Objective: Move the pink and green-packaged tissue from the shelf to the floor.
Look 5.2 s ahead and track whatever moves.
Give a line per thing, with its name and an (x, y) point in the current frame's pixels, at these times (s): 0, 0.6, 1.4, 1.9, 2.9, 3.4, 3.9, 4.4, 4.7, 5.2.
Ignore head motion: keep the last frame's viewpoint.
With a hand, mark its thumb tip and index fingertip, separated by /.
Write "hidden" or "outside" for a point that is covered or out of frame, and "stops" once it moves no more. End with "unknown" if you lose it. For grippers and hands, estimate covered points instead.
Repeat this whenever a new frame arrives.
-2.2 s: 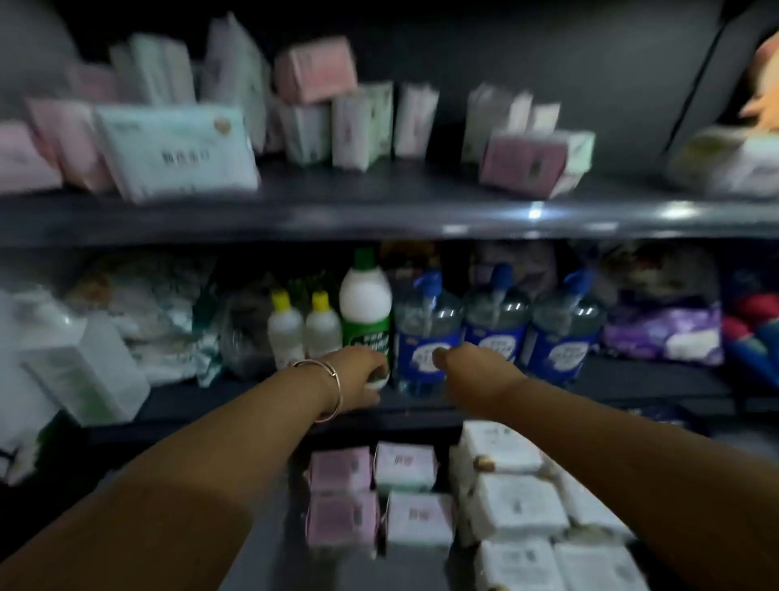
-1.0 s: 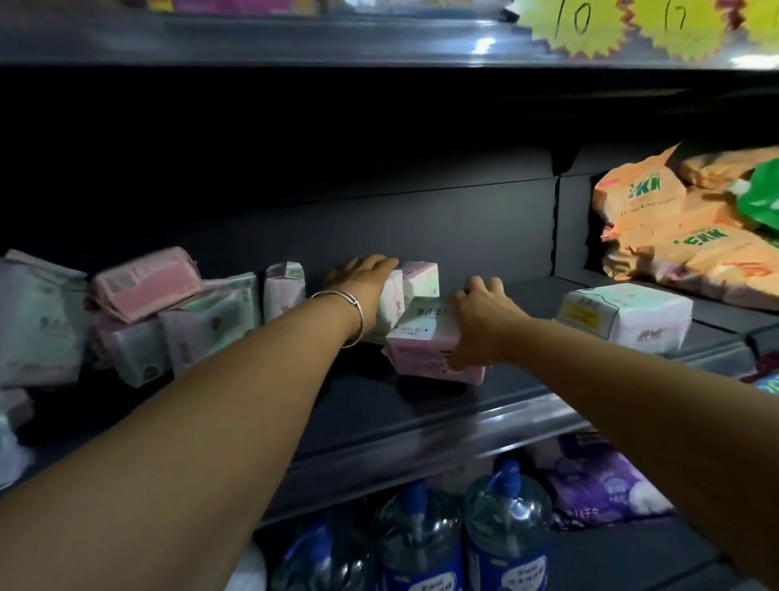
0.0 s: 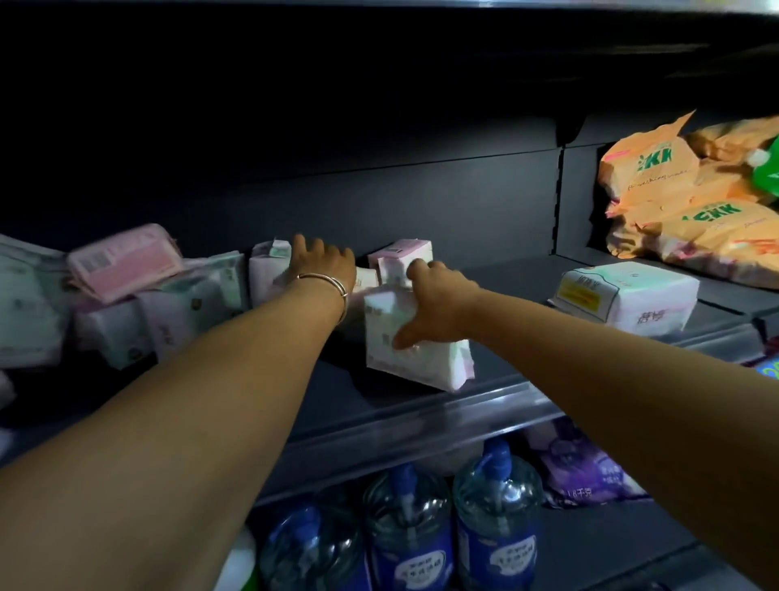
small pink and green tissue pack: (416, 340) (306, 438) outside outside hidden hidden hidden hidden hidden hidden
small pink and green tissue pack: (353, 292) (181, 355) outside outside hidden hidden hidden hidden hidden hidden
small pink and green tissue pack: (400, 261) (400, 261) (400, 261) (400, 261) (400, 261) (400, 261) (400, 261) (419, 261) (416, 263) (411, 258)
small pink and green tissue pack: (626, 300) (626, 300) (626, 300) (626, 300) (626, 300) (637, 299) (530, 297) (471, 306) (467, 312) (455, 308)
left hand: (326, 292)/(336, 251) (150, 418)/(141, 303) outside outside (388, 489)/(387, 442) (508, 347)/(497, 314) (485, 305)/(480, 272) (428, 278)/(405, 228) (419, 276)/(401, 243) (406, 273)/(373, 245)
right hand: (390, 343)/(406, 285) (284, 464)/(286, 346) outside outside (475, 498)/(461, 452) (564, 339)/(581, 294) (510, 322)/(548, 273) (456, 264)/(475, 262) (442, 279)/(475, 277) (436, 299)/(460, 256)

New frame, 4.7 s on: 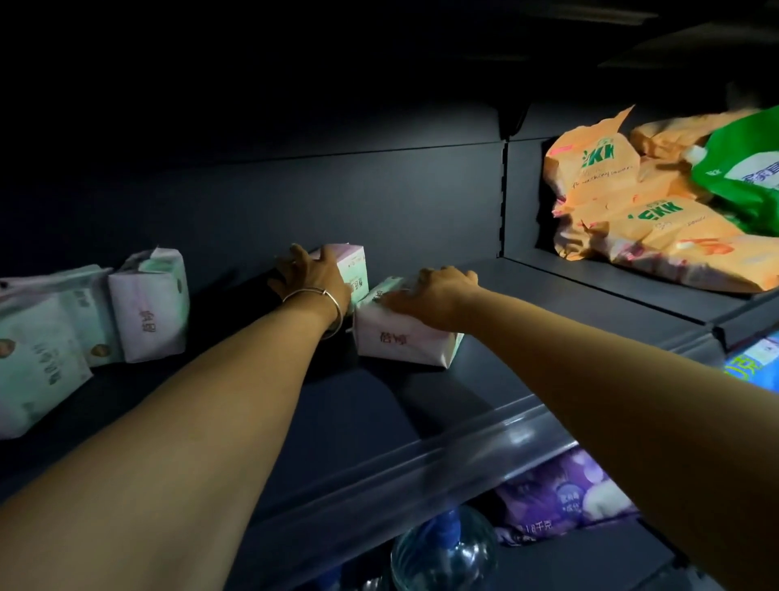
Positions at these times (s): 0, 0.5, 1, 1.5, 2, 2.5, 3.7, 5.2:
small pink and green tissue pack: (342, 274) (335, 268) (253, 289) outside outside outside hidden hidden
small pink and green tissue pack: (408, 329) (389, 330) (345, 353) outside outside outside hidden hidden
small pink and green tissue pack: (37, 366) (37, 366) (37, 366) (37, 366) (37, 366) hidden outside outside
small pink and green tissue pack: (150, 305) (150, 305) (150, 305) (150, 305) (150, 305) (150, 305) (150, 305) (33, 342)
left hand: (347, 289)/(325, 250) (329, 287)/(287, 252) (230, 335)/(191, 268) unknown
right hand: (371, 294)/(414, 289) (359, 324)/(390, 266) (341, 380)/(349, 287) outside outside outside outside/(22, 381) (69, 370)/(98, 281)

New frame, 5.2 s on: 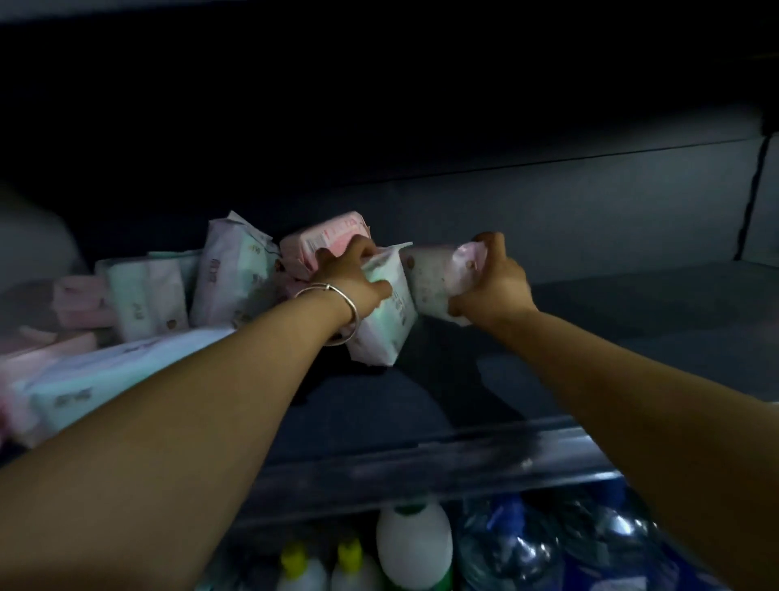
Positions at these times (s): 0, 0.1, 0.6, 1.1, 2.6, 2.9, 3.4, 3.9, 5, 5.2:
small pink and green tissue pack: (382, 307) (370, 312) (376, 553) outside outside stops
small pink and green tissue pack: (446, 283) (443, 291) (604, 556) outside outside stops
small pink and green tissue pack: (323, 309) (323, 309) (323, 309) (323, 309) (323, 309) (323, 309) (335, 300) (336, 302) (340, 305) (341, 307)
left hand: (386, 285)/(376, 251) (377, 286)/(353, 237) (392, 528)/(363, 493) outside outside (377, 443)/(373, 418) (344, 313)/(296, 277) (342, 308)/(287, 280) (352, 291)/(300, 291) (362, 290)/(298, 293)
right hand: (455, 304)/(473, 248) (445, 315)/(474, 251) (616, 565)/(690, 468) outside outside (488, 434)/(476, 415) (404, 325)/(408, 283) (380, 306)/(388, 239) (377, 289)/(398, 251) (385, 294)/(404, 247)

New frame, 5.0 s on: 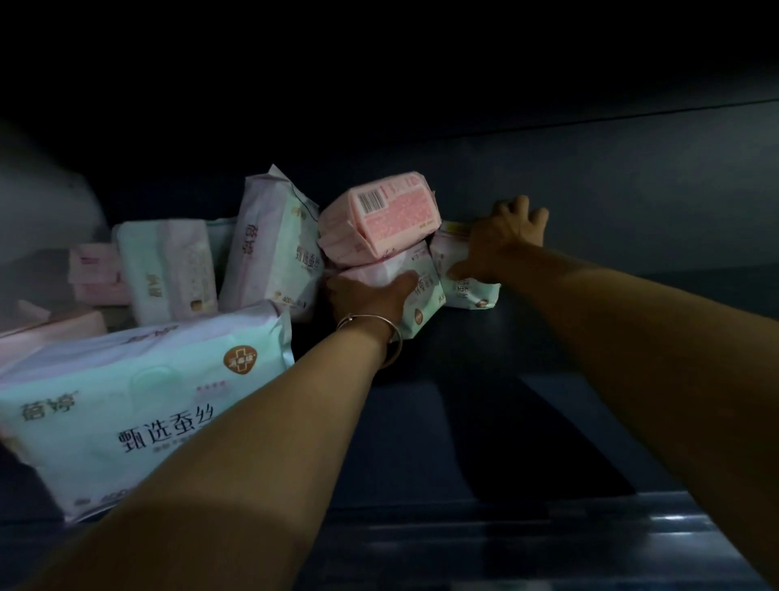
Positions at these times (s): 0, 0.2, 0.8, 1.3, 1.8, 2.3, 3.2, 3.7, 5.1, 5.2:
small pink and green tissue pack: (402, 290) (403, 293) (507, 312) hidden hidden hidden hidden hidden hidden hidden
small pink and green tissue pack: (465, 267) (463, 265) (600, 252) hidden hidden hidden hidden hidden hidden hidden
large pink and green tissue pack: (146, 408) (146, 408) (146, 408) (146, 408) (146, 408) (146, 408) (146, 408) (146, 408) (244, 365) (271, 350)
large pink and green tissue pack: (167, 271) (167, 271) (167, 271) (167, 271) (167, 271) (167, 271) (167, 271) (167, 271) (135, 277) (148, 278)
left hand: (417, 273)/(350, 271) (433, 271)/(347, 273) (515, 235)/(428, 281) unknown
right hand: (446, 271)/(472, 225) (456, 278)/(482, 220) (583, 253)/(657, 205) unknown

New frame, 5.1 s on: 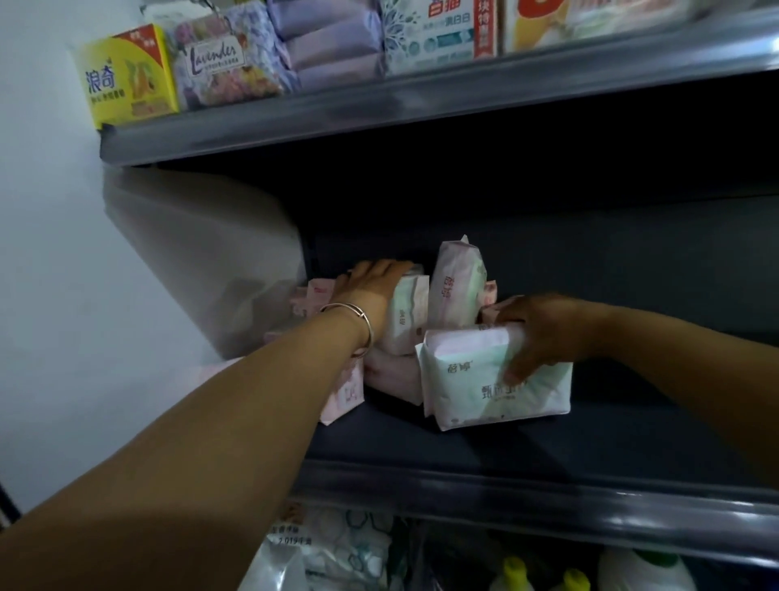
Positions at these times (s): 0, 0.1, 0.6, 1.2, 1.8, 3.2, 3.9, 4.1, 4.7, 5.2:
large pink and green tissue pack: (497, 375) (512, 368) (524, 378) (565, 371) (568, 440) outside outside stops
large pink and green tissue pack: (396, 312) (399, 313) (399, 322) (413, 309) (356, 486) outside outside stops
large pink and green tissue pack: (393, 375) (393, 375) (393, 375) (393, 375) (393, 375) (393, 375) (393, 375) (393, 375) (434, 370) (416, 358)
left hand: (378, 316)/(408, 253) (376, 309)/(413, 247) (383, 326)/(416, 287) (423, 330)/(458, 274) (390, 475)/(402, 391) outside outside outside/(412, 552) (439, 371)/(421, 324) (433, 392)/(431, 335)
right hand: (503, 385)/(489, 339) (517, 378)/(501, 327) (537, 390)/(513, 334) (565, 384)/(565, 336) (542, 444)/(535, 360) outside outside (488, 569)/(466, 549) (435, 326)/(473, 308) (435, 321)/(484, 295)

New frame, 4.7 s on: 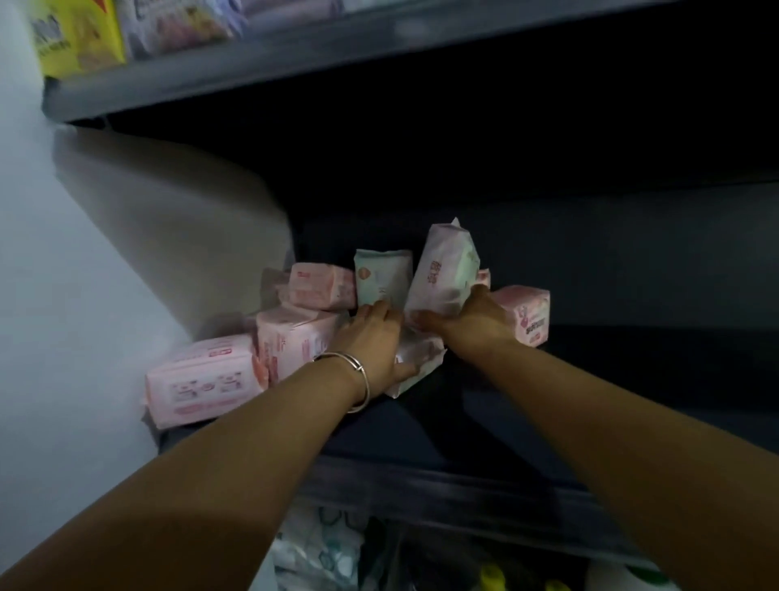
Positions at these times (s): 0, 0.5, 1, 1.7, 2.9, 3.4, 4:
large pink and green tissue pack: (442, 273) (456, 268) (510, 320) (526, 330) outside outside outside
large pink and green tissue pack: (414, 359) (398, 348) (466, 377) (485, 361) outside outside outside
left hand: (418, 361)/(402, 311) (414, 384)/(415, 324) (460, 325)/(421, 322) (487, 323)/(482, 340) outside outside outside
right hand: (415, 311)/(459, 295) (420, 309)/(474, 283) (510, 324)/(531, 301) (537, 335)/(558, 308) outside outside outside

